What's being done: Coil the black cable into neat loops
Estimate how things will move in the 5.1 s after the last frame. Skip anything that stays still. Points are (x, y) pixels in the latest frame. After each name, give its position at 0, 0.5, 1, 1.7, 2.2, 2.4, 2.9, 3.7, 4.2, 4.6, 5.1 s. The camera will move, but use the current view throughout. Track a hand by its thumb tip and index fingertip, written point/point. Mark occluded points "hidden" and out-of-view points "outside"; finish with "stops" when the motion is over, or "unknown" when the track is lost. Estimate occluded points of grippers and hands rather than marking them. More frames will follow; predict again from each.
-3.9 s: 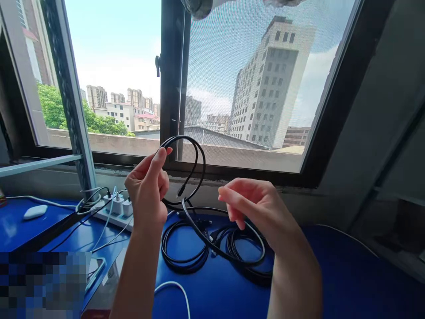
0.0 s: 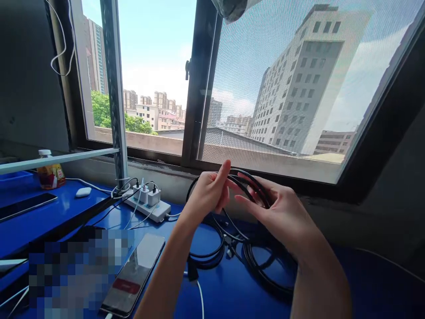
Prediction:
black HDMI cable: (239, 199) (256, 199) (276, 173) (255, 170) (262, 168) (261, 168) (248, 172) (253, 179) (254, 184) (262, 175) (280, 167)
left hand: (236, 158)/(235, 200) (250, 177)/(234, 155) (238, 163)/(237, 193) (238, 182)/(239, 200) (235, 169)/(231, 185) (222, 166)/(219, 187) (200, 163)/(203, 175) (224, 166)/(227, 167) (235, 167)/(229, 180) (255, 195)/(253, 218) (251, 182)/(256, 185)
right hand: (233, 193)/(231, 183) (268, 184)/(257, 171) (295, 180)/(301, 152) (251, 160)/(250, 164) (266, 169)/(268, 159) (262, 171)/(285, 149) (256, 174)/(275, 157) (263, 165)/(263, 160) (267, 162)/(264, 155) (262, 160)/(279, 148) (291, 155)/(304, 151)

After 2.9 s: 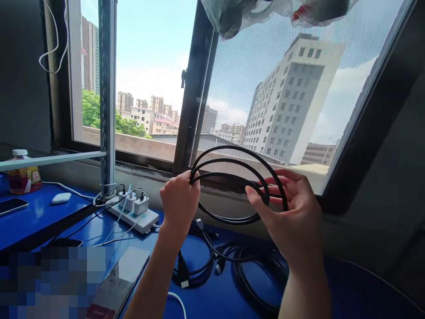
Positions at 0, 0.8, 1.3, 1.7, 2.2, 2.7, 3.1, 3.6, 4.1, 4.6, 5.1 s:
black HDMI cable: (239, 184) (243, 193) (244, 198) (253, 188) (270, 181) (231, 183) (228, 193) (223, 196) (221, 197) (218, 188) (218, 184)
left hand: (191, 173)/(194, 185) (215, 177)/(218, 179) (226, 179)/(220, 191) (246, 207)/(243, 233) (241, 194)/(246, 197) (209, 180)/(214, 176) (207, 181)/(212, 177) (221, 170)/(202, 191) (223, 176)/(202, 193) (216, 170)/(193, 194) (201, 163)/(187, 190)
right hand: (246, 187)/(265, 171) (253, 179)/(254, 173) (256, 177)/(254, 169) (252, 174)/(269, 163) (280, 171)/(292, 167) (246, 175)/(251, 172) (229, 183)/(243, 164) (233, 176)/(232, 174) (232, 176)/(232, 173) (234, 179)/(230, 185) (234, 177)/(229, 191)

